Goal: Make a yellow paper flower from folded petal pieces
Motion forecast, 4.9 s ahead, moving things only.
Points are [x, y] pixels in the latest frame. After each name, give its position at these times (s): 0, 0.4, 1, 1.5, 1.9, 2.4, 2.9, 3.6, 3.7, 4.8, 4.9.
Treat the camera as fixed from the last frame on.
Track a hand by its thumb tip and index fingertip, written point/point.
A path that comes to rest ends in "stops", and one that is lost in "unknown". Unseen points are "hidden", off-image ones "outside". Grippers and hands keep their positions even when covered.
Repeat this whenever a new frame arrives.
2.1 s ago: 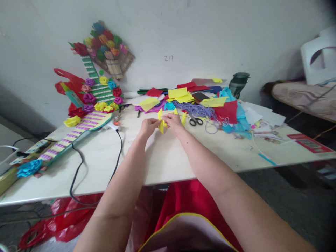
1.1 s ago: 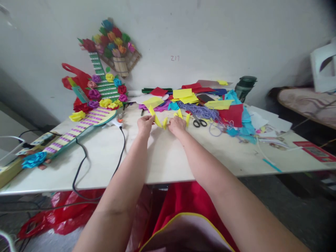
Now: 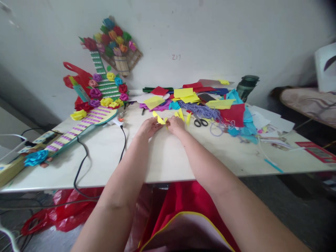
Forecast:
folded yellow paper petal: [167, 125] [167, 121] [167, 116] [164, 118] [163, 118] [161, 118] [163, 118] [162, 120] stops
folded yellow paper petal: [181, 114] [181, 114] [181, 114] [181, 114] [181, 114] [181, 114] [181, 114] [181, 114] [181, 114] [167, 107] [164, 108]
left hand: [158, 117]/[159, 117] [159, 118]/[159, 119] [155, 117]/[149, 110] [158, 115]/[159, 116] [160, 117]/[161, 118] [158, 120]/[159, 120] [161, 121]/[160, 122] [158, 121]/[158, 121] stops
right hand: [167, 123]/[166, 123] [166, 126]/[168, 125] [165, 118]/[166, 116] [164, 117]/[162, 117] [163, 118]/[163, 118] [162, 121]/[162, 120] [165, 121]/[163, 121] [185, 115]/[183, 114] [186, 115]/[183, 114] [173, 110]/[173, 106] [170, 112]/[169, 108]

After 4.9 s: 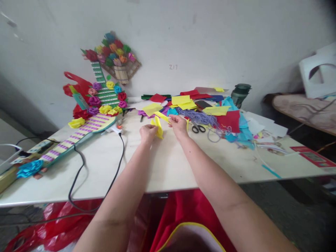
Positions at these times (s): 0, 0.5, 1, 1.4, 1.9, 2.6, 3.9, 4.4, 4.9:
folded yellow paper petal: [156, 128] [156, 125] [160, 127] stops
folded yellow paper petal: [162, 116] [161, 120] [166, 122] [165, 124] [162, 123] hidden hidden hidden hidden
left hand: [157, 128]/[157, 128] [157, 127]/[156, 127] [162, 127]/[160, 129] [165, 128]/[161, 129] [162, 127]/[158, 129] stops
right hand: [168, 119]/[167, 115] [163, 126]/[163, 126] [170, 126]/[168, 125] [168, 126]/[167, 126] [165, 127]/[165, 127] [165, 127]/[163, 123] [162, 125]/[163, 125] [164, 125]/[163, 126] [165, 124]/[164, 126]

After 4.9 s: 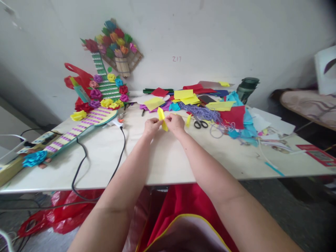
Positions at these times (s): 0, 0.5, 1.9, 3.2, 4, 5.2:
left hand: [163, 121]/[159, 126] [160, 121]/[160, 124] [161, 116]/[160, 120] [162, 119]/[160, 113] [161, 121]/[159, 118] [162, 121]/[160, 120]
right hand: [166, 119]/[166, 120] [162, 123]/[160, 121] [163, 119]/[161, 113] [167, 116]/[168, 116] [165, 121]/[164, 122] [165, 122]/[165, 122]

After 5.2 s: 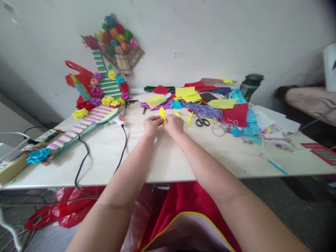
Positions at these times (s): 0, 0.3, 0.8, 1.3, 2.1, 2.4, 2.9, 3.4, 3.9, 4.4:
folded yellow paper petal: [163, 115] [162, 113] [160, 112] [163, 117] [160, 116] [164, 119] [167, 125] stops
left hand: [164, 119]/[161, 118] [164, 118]/[162, 116] [164, 117]/[161, 116] [164, 115]/[162, 115] [160, 115]/[160, 114] [164, 117]/[165, 117] [169, 120]/[171, 119] stops
right hand: [166, 120]/[166, 120] [166, 119]/[166, 120] [164, 121]/[162, 120] [168, 114]/[166, 113] [166, 113]/[162, 115] [168, 110]/[165, 115] [168, 115]/[168, 120] [168, 113]/[171, 117] [167, 113]/[169, 115] [168, 113]/[167, 109]

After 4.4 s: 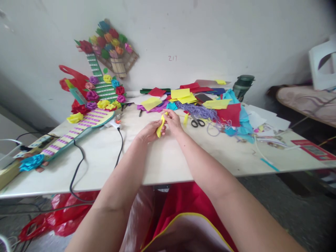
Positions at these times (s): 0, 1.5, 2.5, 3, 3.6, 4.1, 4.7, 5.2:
folded yellow paper petal: hidden [171, 110] [162, 118] [164, 122] stops
folded yellow paper petal: [186, 119] [186, 119] [186, 119] [185, 116] [168, 113] [167, 116] [168, 118] [168, 123]
left hand: [163, 121]/[166, 122] [159, 118]/[158, 119] [157, 118]/[157, 117] [159, 117]/[159, 118] [160, 117]/[160, 117] [162, 117]/[163, 118] stops
right hand: [164, 114]/[162, 111] [178, 115]/[176, 117] [164, 119]/[164, 116] [183, 118]/[188, 118] [173, 117]/[172, 117] [168, 120]/[167, 116] [168, 121]/[167, 117] [165, 125]/[163, 121]

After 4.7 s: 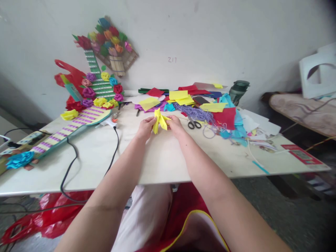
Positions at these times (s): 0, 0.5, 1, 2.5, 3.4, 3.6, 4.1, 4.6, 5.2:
folded yellow paper petal: [157, 121] [157, 121] [157, 122] [155, 123] [153, 120] [152, 119] [152, 119] [153, 119] [148, 116]
folded yellow paper petal: [162, 122] [162, 123] [163, 124] [164, 123] [165, 124] [165, 124] [164, 125] [164, 125] [167, 127]
folded yellow paper petal: [165, 118] [165, 123] [165, 120] [171, 113] [162, 116] [161, 117] [159, 119] [159, 120] [161, 116]
left hand: [159, 118]/[160, 118] [159, 117]/[160, 119] [160, 119]/[160, 120] [158, 119]/[157, 121] [153, 116]/[156, 116] [152, 115]/[155, 116] [152, 115]/[155, 114] [154, 116]/[155, 116] [147, 113]/[148, 113]
right hand: [165, 121]/[165, 118] [162, 126]/[160, 122] [163, 124]/[161, 120] [171, 113]/[172, 114] [164, 122]/[165, 121] [164, 122]/[166, 120] [162, 123]/[164, 122] stops

